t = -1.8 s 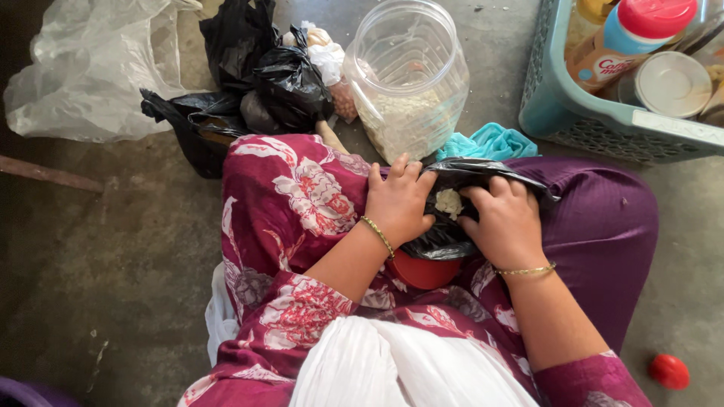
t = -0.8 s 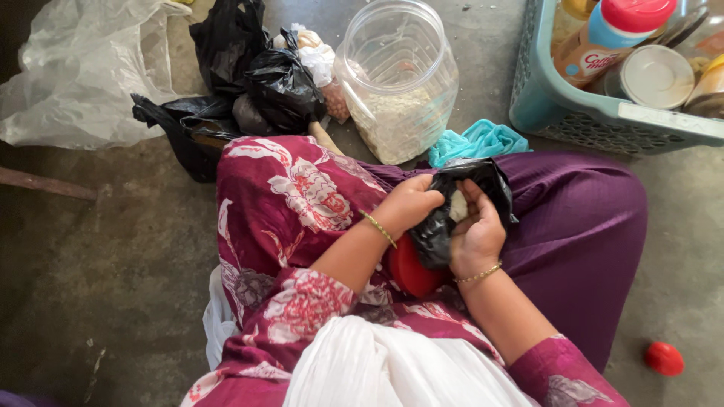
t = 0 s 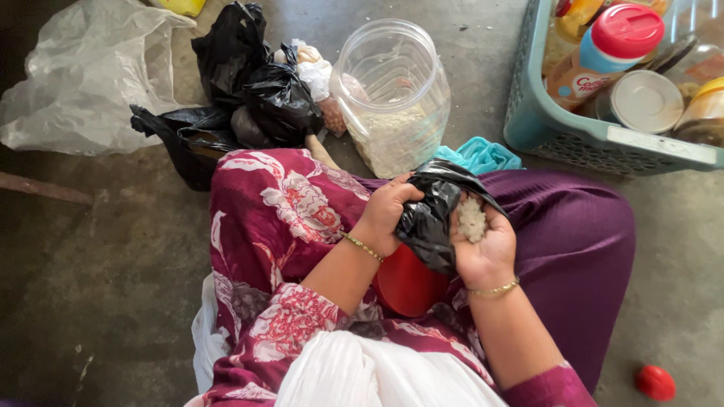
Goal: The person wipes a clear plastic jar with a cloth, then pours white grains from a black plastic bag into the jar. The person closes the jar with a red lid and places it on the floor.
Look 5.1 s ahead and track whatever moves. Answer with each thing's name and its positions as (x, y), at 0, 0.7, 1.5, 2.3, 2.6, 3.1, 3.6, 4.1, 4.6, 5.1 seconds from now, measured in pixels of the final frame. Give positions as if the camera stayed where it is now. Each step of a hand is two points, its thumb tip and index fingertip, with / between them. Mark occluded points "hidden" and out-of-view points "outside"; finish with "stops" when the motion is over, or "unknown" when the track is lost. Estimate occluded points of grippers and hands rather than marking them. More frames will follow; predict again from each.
black plastic bag: (439, 209) (429, 233) (435, 227) (445, 229) (449, 219) (467, 193) (343, 101) outside (375, 42) (396, 51)
clump of white grains: (471, 219) (468, 188) hidden hidden hidden hidden hidden hidden hidden hidden
left hand: (420, 191)/(432, 178) (418, 191)/(417, 177) (410, 183)/(388, 164) (415, 215)/(406, 201) (418, 191)/(424, 180) (454, 192)/(456, 177) (274, 62)/(270, 44) (350, 45)/(329, 2) outside (344, 76)/(350, 74)
right hand: (488, 200)/(478, 190) (490, 164)/(470, 149) (379, 27)/(378, 3) (460, 225)/(452, 202) (474, 209)/(467, 191) (455, 186)/(444, 186) (400, 40)/outside outside (429, 67)/(417, 65) (456, 53)/(431, 48)

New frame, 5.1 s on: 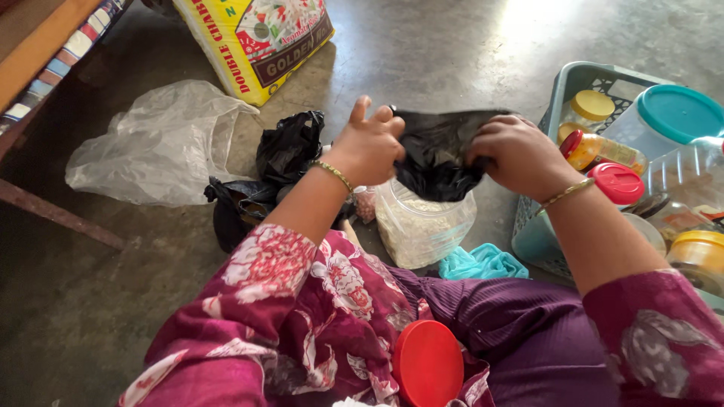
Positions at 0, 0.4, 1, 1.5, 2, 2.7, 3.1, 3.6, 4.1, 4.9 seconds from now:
black plastic bag: (439, 153) (471, 132) (484, 223) (499, 245) (542, 308) (487, 267) (496, 262) (457, 268) (446, 286) (440, 269)
left hand: (392, 162)/(396, 162) (399, 128)/(406, 127) (390, 196)/(377, 189) (491, 298)/(502, 279) (491, 280)/(456, 264) (452, 252)/(436, 247) (451, 251)/(444, 241) (364, 207)/(371, 207) (393, 192)/(389, 180) (408, 224)/(390, 202)
right hand: (487, 163)/(468, 156) (545, 114)/(544, 100) (583, 229)/(607, 237) (462, 276)/(457, 259) (479, 283)/(499, 263) (552, 272)/(513, 256) (539, 269)/(539, 256) (608, 284)/(616, 274) (496, 329)/(519, 311) (464, 296)/(495, 268)

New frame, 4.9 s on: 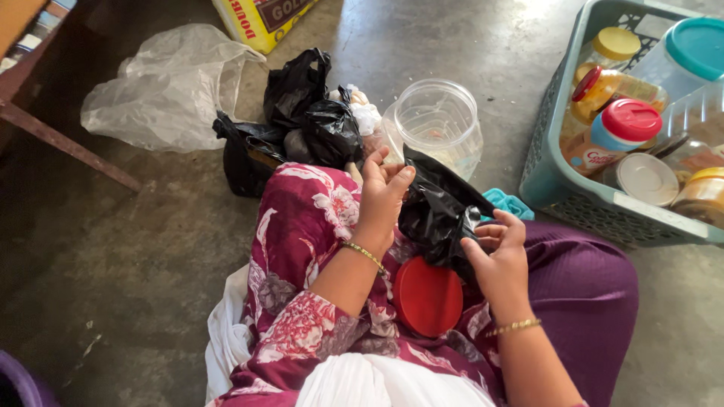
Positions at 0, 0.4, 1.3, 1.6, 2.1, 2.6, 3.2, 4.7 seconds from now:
black plastic bag: (439, 215) (438, 207) (501, 211) (498, 211) (493, 208) (457, 194) (563, 241) (545, 289)
left hand: (408, 170)/(390, 149) (388, 178)/(386, 166) (425, 218)/(437, 201) (417, 203)/(419, 201) (408, 170)/(402, 165) (384, 148)/(382, 144) (522, 288)/(541, 286) (518, 252)/(496, 204)
right hand: (462, 240)/(494, 213) (482, 230)/(475, 220) (579, 201)/(576, 214) (582, 212)/(581, 218) (625, 223)/(692, 199) (575, 219)/(571, 202) (625, 294)/(627, 250) (594, 282)/(635, 269)

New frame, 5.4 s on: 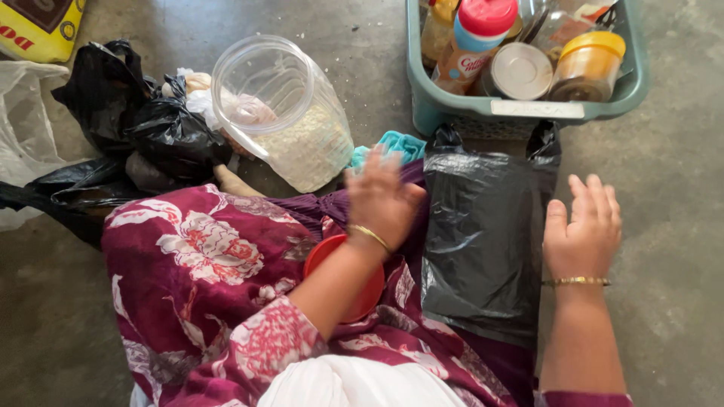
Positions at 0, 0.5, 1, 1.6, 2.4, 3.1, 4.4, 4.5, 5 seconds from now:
black plastic bag: (484, 240) (482, 239) (507, 206) (576, 176) (441, 229) (449, 231) (201, 259) (178, 258) (132, 258)
left hand: (422, 190)/(395, 153) (460, 243)/(426, 189) (458, 191)/(430, 120) (469, 186)/(466, 178) (494, 281)/(499, 215) (435, 230)/(436, 234) (193, 257)/(203, 215) (202, 244)/(188, 206) (143, 247)/(139, 238)
right hand: (556, 203)/(575, 179) (524, 221)/(529, 210) (581, 223)/(628, 159) (645, 231)/(671, 239) (492, 244)/(512, 203) (471, 219)/(477, 194) (235, 237)/(220, 232) (226, 235)/(203, 229) (188, 235)/(172, 210)

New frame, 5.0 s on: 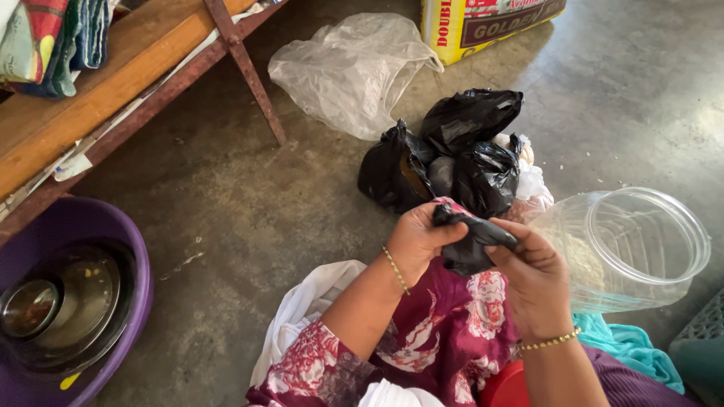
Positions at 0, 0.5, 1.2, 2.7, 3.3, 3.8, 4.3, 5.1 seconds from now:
black plastic bag: (472, 237) (318, 216) (301, 204) stops
large clear plastic jar: (620, 251) (620, 251) (620, 251) (618, 276) (620, 298) (625, 308) (629, 295) (629, 283)
large red jar lid: (515, 390) (515, 390) (515, 390) (583, 395) (545, 404) stops
left hand: (463, 228)/(462, 218) (316, 207)/(307, 204) (555, 224)/(540, 156) (565, 321)/(602, 229) (583, 360)/(635, 285) (578, 362)/(639, 289) (586, 346)/(626, 255) (581, 334)/(612, 239)
right hand: (490, 246)/(495, 221) (549, 275)/(542, 261) (641, 306)/(671, 289) (570, 406)/(628, 345) (591, 292)/(592, 289) (581, 308)/(578, 291) (671, 312)/(664, 288) (611, 349)/(632, 331)

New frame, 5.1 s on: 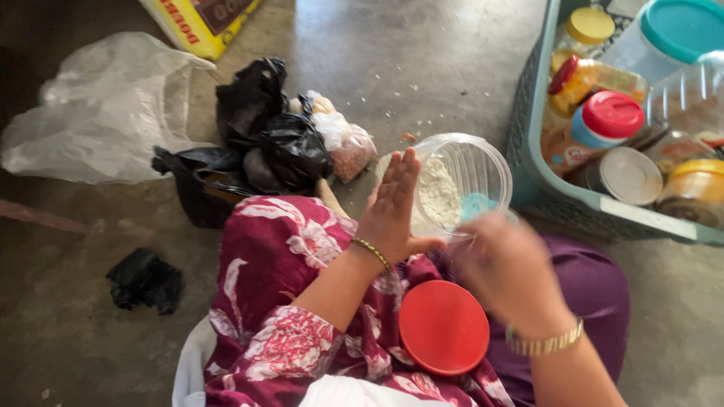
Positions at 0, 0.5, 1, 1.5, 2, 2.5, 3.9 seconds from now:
large clear plastic jar: (447, 189) (450, 194) (446, 194) (430, 184) (439, 182) (460, 189) (432, 159)
large red jar lid: (443, 327) (442, 308) (494, 203) (460, 183) (467, 175) (506, 171) (455, 125)
turquoise cloth: (481, 209) (481, 209) (481, 209) (481, 209) (481, 209) (481, 209) (499, 200)
left hand: (441, 250)/(413, 161) (452, 250)/(418, 162) (451, 251)/(416, 165) (449, 244)/(413, 159) (460, 240)/(420, 155) (461, 245)/(446, 142) (435, 202)/(402, 116)
right hand: (453, 255)/(460, 231) (452, 335)/(437, 275) (496, 234)/(488, 211) (437, 229)/(452, 154) (437, 212)/(463, 147) (484, 218)/(494, 139) (509, 188)/(514, 176)

